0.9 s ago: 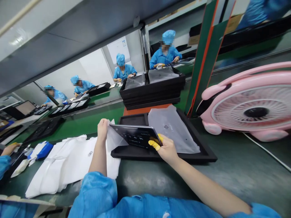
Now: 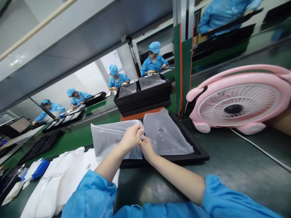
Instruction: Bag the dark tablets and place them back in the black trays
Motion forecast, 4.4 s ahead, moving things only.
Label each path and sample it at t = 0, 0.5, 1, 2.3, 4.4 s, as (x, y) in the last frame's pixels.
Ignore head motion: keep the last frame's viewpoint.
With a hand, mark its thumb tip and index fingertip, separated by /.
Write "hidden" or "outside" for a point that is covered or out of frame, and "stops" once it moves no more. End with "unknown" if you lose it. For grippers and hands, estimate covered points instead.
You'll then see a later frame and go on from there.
dark tablet: (125, 140) (127, 132) (126, 133) (126, 143) (128, 129)
translucent plastic bag: (116, 139) (125, 133) (126, 132) (126, 142) (128, 127)
black tray: (152, 140) (152, 140) (152, 140) (152, 140) (143, 129)
left hand: (142, 129)/(141, 134) (115, 129)/(114, 128) (115, 130)/(114, 130) (142, 164)/(144, 160) (115, 142)/(114, 148)
right hand: (134, 137)/(134, 139) (135, 119)/(138, 123) (141, 119)/(143, 116) (153, 168)/(148, 159) (183, 134)/(188, 135)

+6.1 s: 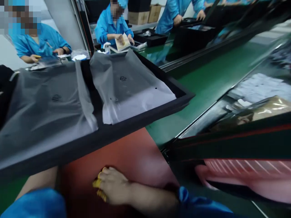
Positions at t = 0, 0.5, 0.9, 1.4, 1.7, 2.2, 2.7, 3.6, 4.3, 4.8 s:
black tray: hidden hidden hidden (194, 72) (181, 59) stops
stack of black trays: hidden hidden hidden (160, 95) (179, 83) stops
right hand: (95, 195)/(95, 186) (96, 199)/(97, 188) (101, 202)/(98, 194) (102, 201)/(97, 199) (102, 197)/(98, 196) (98, 193)/(92, 196) (97, 197)/(94, 198) (98, 200)/(99, 203) outside outside

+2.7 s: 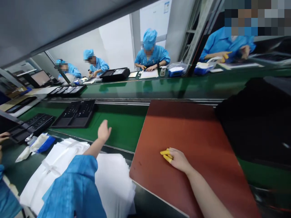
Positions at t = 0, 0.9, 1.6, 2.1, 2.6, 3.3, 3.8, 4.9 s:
black tray: (75, 114) (113, 128) (196, 209) (187, 190) (189, 199) (196, 208) stops
dark tablet: (85, 110) (130, 121) outside (233, 199) (230, 206) (222, 178) (232, 172) outside
dark tablet: (70, 111) (108, 121) (174, 185) (162, 166) (159, 171) (162, 162) stops
translucent plastic bag: (111, 182) (111, 182) (111, 182) (99, 191) (96, 189) outside outside outside
left hand: (111, 129)/(108, 124) (133, 139)/(130, 139) outside (113, 193)/(109, 191) (114, 185)/(111, 183) outside outside outside
right hand: (164, 156)/(159, 155) (167, 155)/(166, 158) outside outside outside (199, 144)/(204, 138) (220, 129)/(234, 134) unknown

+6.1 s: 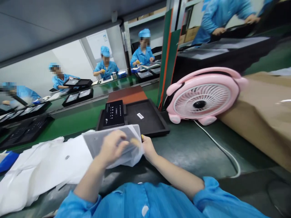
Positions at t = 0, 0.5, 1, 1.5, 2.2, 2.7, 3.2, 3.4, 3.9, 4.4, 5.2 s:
dark tablet: (117, 145) (123, 145) (131, 145) (130, 134) (143, 116) stops
translucent plastic bag: (115, 147) (122, 148) (133, 143) (129, 130) (142, 116) stops
translucent plastic bag: (68, 160) (68, 160) (68, 160) (68, 160) (68, 160) (68, 160) (68, 160) (68, 160) (70, 160) (75, 157) (73, 159)
left hand: (129, 142)/(127, 132) (114, 144)/(110, 144) (124, 140)/(121, 140) (122, 122)/(119, 122) (134, 128)/(132, 122) (129, 162)/(132, 161) (119, 175)/(124, 176) (118, 176)/(121, 178) (88, 144)/(88, 146) (89, 144)/(91, 146) (84, 144)/(86, 145)
right hand: (129, 141)/(132, 143) (147, 144)/(138, 130) (127, 124)/(122, 104) unknown

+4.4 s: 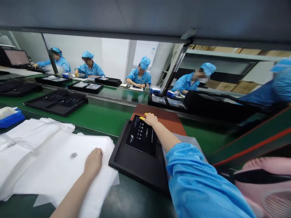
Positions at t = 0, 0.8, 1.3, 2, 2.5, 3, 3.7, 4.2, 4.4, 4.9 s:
dark tablet: (142, 136) (160, 136) outside outside (181, 212) (152, 213) (163, 210) (164, 202) (142, 163) (140, 142)
translucent plastic bag: (77, 160) (73, 163) (80, 184) (110, 184) (137, 183) outside outside (173, 199) (144, 161) (141, 142)
left hand: (100, 153)/(101, 156) (95, 149)/(96, 151) (106, 165)/(108, 168) unknown
right hand: (141, 118)/(144, 116) (154, 124)/(165, 122) outside outside outside/(188, 208) (175, 208)/(170, 208) (253, 198)/(238, 182) unknown

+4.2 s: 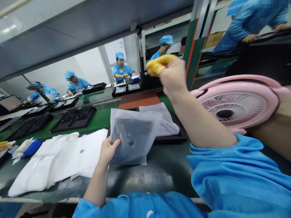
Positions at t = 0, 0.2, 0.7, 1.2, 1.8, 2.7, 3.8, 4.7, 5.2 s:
black tray: (148, 126) (148, 126) (148, 126) (142, 123) (142, 103) (144, 100) stops
dark tablet: (161, 121) (161, 121) (161, 121) (158, 119) (154, 97) stops
dark tablet: (131, 140) (123, 132) (124, 125) (123, 122) (128, 103) (132, 100) stops
translucent plastic bag: (161, 120) (161, 120) (161, 120) (158, 119) (154, 97) stops
translucent plastic bag: (133, 136) (123, 130) (124, 125) (123, 122) (128, 103) (132, 100) stops
black tray: (74, 119) (74, 119) (74, 119) (74, 119) (74, 119) (74, 119) (74, 119) (89, 118) (102, 120)
left hand: (121, 139)/(119, 139) (113, 124)/(111, 125) (119, 118)/(117, 115) (135, 138)/(133, 138) (141, 110)/(140, 111) (147, 114)/(140, 109) (152, 116)/(148, 111) (109, 114)/(106, 114) (109, 122)/(109, 123)
right hand: (144, 74)/(141, 79) (145, 138)/(144, 132) (142, 157)/(139, 157) (138, 152)/(137, 152) (144, 139)/(143, 138) (143, 140)/(143, 141) (142, 140)/(143, 143) (142, 139)/(143, 143) (137, 140)/(134, 135)

